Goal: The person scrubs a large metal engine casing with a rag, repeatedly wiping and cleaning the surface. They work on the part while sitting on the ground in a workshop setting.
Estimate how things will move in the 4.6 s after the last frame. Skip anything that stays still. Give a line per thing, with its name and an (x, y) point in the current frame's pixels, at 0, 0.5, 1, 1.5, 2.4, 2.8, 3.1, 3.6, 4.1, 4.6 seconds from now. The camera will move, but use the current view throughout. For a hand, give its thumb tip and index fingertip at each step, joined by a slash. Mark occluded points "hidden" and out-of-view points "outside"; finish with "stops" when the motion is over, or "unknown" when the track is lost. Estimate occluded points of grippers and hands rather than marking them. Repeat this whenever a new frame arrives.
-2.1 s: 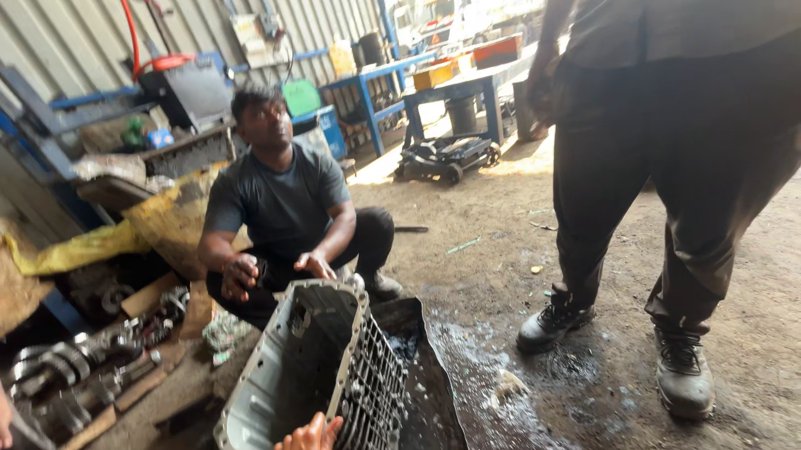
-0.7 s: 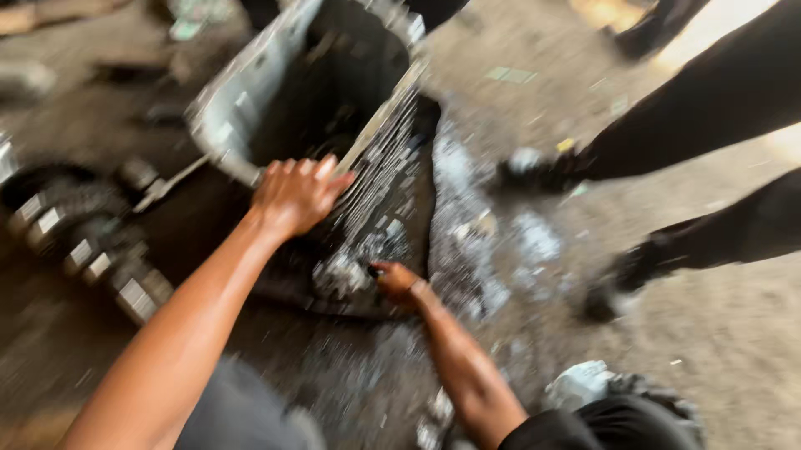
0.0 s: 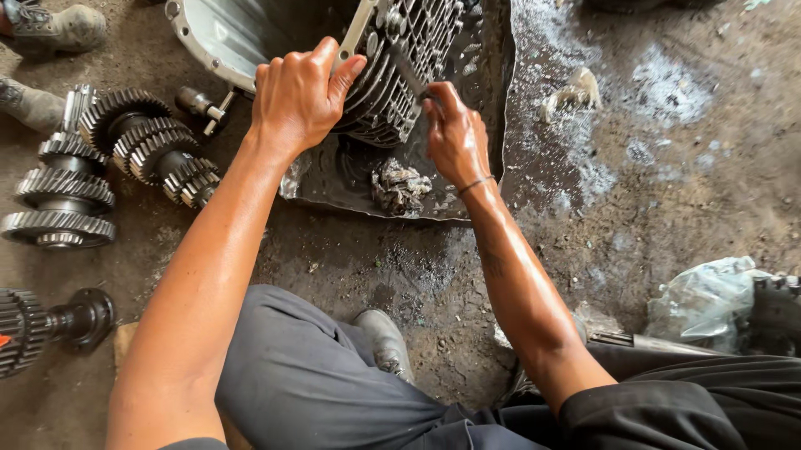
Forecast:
large ribbed metal engine casing: (328, 44) (355, 60) (356, 53) (333, 63) (395, 31) (409, 20) (412, 31) (414, 31) (420, 30) (417, 25)
yellow-handled scraper blade: (419, 82) (425, 74) (498, 135) (478, 152) (422, 170) (415, 111) (411, 177) (407, 185) stops
left hand: (363, 57)/(328, 78) (380, 69)/(342, 86) (388, 74)/(348, 86) (393, 77)/(365, 72) (405, 62)/(364, 68) (402, 62)/(364, 66) (400, 68)/(363, 76) stops
right hand: (432, 102)/(431, 100) (443, 117)/(436, 76) (435, 86)/(436, 83) (416, 92)/(417, 92) (412, 92)/(428, 78) (409, 97)/(416, 80) (419, 92)/(419, 75) (418, 101)/(414, 83) (414, 102)/(411, 86) (423, 93)/(421, 80)

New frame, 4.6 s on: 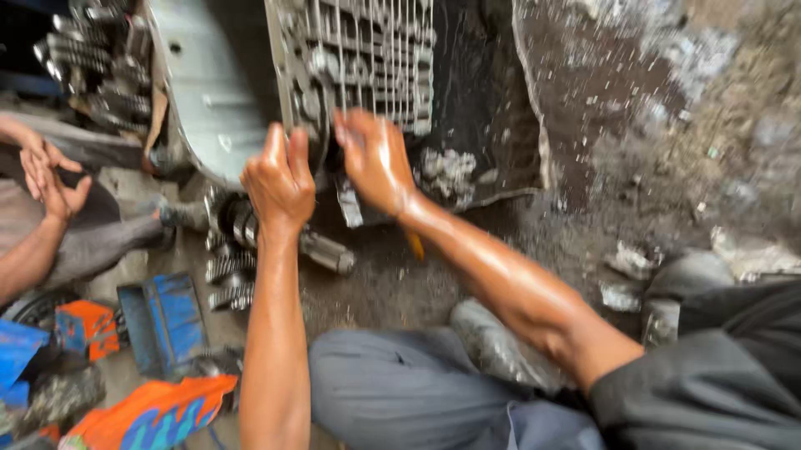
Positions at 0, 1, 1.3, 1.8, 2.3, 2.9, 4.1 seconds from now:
large ribbed metal engine casing: (285, 77) (279, 60) (272, 53) (248, 113) (253, 132) (251, 132) (263, 134)
yellow-handled scraper blade: (388, 198) (372, 188) (350, 136) hidden hidden hidden (411, 32)
left hand: (297, 129)/(291, 151) (298, 130)/(292, 154) (289, 125)/(284, 141) (276, 129)/(275, 148) (277, 124)/(283, 137) (273, 118)/(287, 137) (278, 119)/(290, 137)
right hand: (342, 116)/(335, 105) (329, 109)/(330, 97) (338, 139)/(333, 116) (343, 99)/(316, 79) (344, 59)/(328, 63) (348, 43)/(340, 50) (351, 59)/(344, 65)

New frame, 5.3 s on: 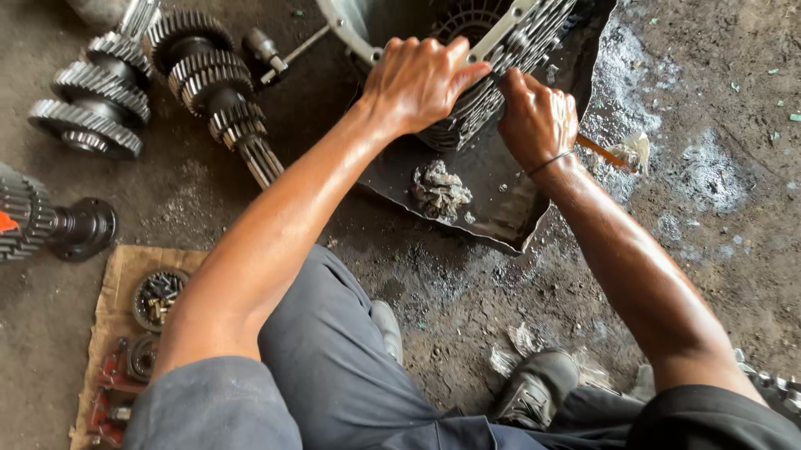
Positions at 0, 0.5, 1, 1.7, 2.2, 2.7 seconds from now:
right hand: (525, 74)/(521, 78) (531, 81)/(526, 74) (527, 81)/(520, 77) (515, 110)/(512, 91) (519, 101)/(520, 90) (509, 102)/(510, 90)

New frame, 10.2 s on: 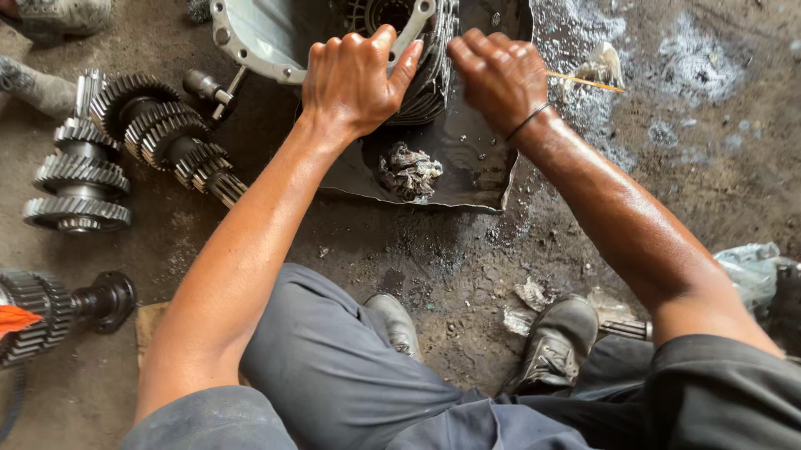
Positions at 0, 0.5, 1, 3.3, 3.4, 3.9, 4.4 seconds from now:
large ribbed metal engine casing: (340, 30) (343, 28) (345, 34) (356, 67) (351, 59) (354, 52) (358, 47)
yellow-handled scraper blade: (546, 72) hidden hidden (490, 122) (485, 142) (530, 110) (529, 130)
left hand: (419, 39)/(388, 56) (421, 41)/(390, 47) (422, 44)/(390, 57) (424, 50)/(402, 49) (424, 50)/(402, 49) (425, 53)/(397, 55) (426, 53)/(395, 58)
right hand: (460, 63)/(453, 60) (462, 63)/(455, 59) (466, 71)/(458, 69) (459, 85)/(450, 67) (462, 87)/(452, 62) (469, 63)/(467, 65) (465, 76)/(462, 64)

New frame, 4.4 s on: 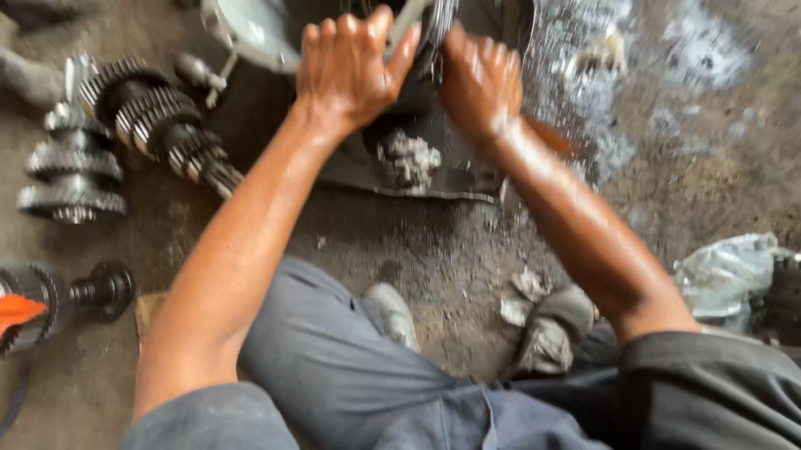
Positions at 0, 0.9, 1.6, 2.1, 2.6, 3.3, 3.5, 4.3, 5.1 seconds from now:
large ribbed metal engine casing: (338, 20) (319, 24) (315, 36) (324, 39) (325, 33) outside outside outside outside
yellow-handled scraper blade: (526, 121) (526, 142) (498, 173) (480, 193) stops
dirty crumpled rag: (408, 161) (408, 161) (408, 161) (408, 161) (459, 128) (495, 31) (483, 26) outside (476, 97)
left hand: (413, 27)/(379, 33) (399, 27)/(373, 20) (400, 29)/(377, 25) (407, 34)/(384, 26) (420, 33)/(393, 22) (432, 32)/(391, 44) (434, 32)/(393, 42) (425, 31)/(386, 43) (417, 34)/(379, 49)
right hand: (457, 51)/(454, 38) (470, 117)/(472, 113) (462, 133)/(461, 114) (415, 174)/(407, 145) (448, 130)/(459, 92) (485, 11)/(472, 21) (463, 6)/outside outside (442, 122)/(442, 97)

